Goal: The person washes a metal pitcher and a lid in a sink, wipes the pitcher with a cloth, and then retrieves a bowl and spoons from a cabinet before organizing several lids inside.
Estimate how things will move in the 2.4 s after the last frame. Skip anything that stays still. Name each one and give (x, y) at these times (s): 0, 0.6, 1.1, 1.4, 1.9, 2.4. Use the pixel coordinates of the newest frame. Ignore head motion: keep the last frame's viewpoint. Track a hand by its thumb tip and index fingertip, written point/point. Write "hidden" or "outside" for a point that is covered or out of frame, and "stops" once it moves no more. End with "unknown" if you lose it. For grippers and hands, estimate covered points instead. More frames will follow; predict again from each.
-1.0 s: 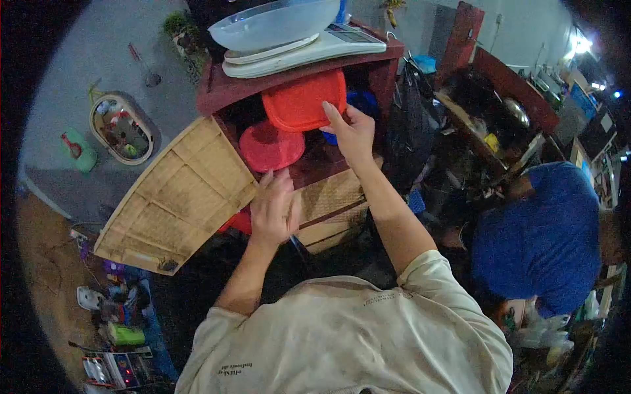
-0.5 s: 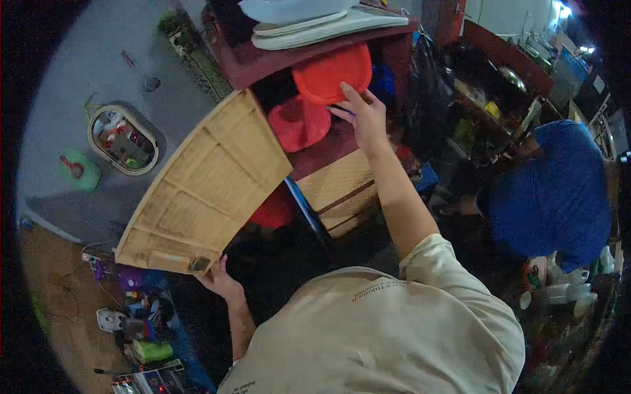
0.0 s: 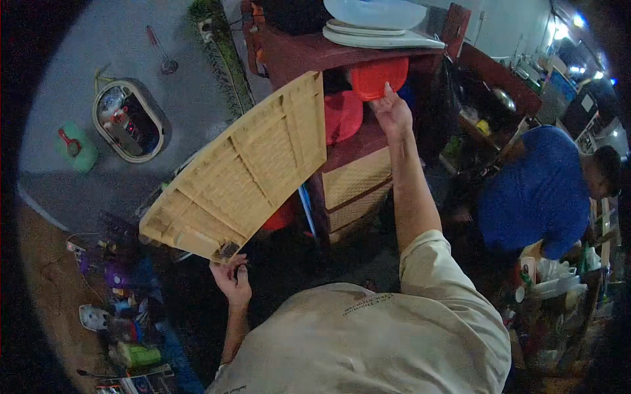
beige cabinet door: (245, 171) (246, 168) (243, 169) (251, 182) (408, 178) (393, 93)
left hand: (240, 264)/(223, 250) (247, 251)/(243, 247) (239, 258)/(221, 243) (257, 291)/(232, 267) (402, 259)/(416, 242) (434, 125)/(438, 108)
right hand: (387, 86)/(380, 81) (388, 86)/(378, 79) (387, 88)/(378, 87) (398, 106)/(382, 106) (445, 130)/(429, 127) (450, 134)/(439, 127)

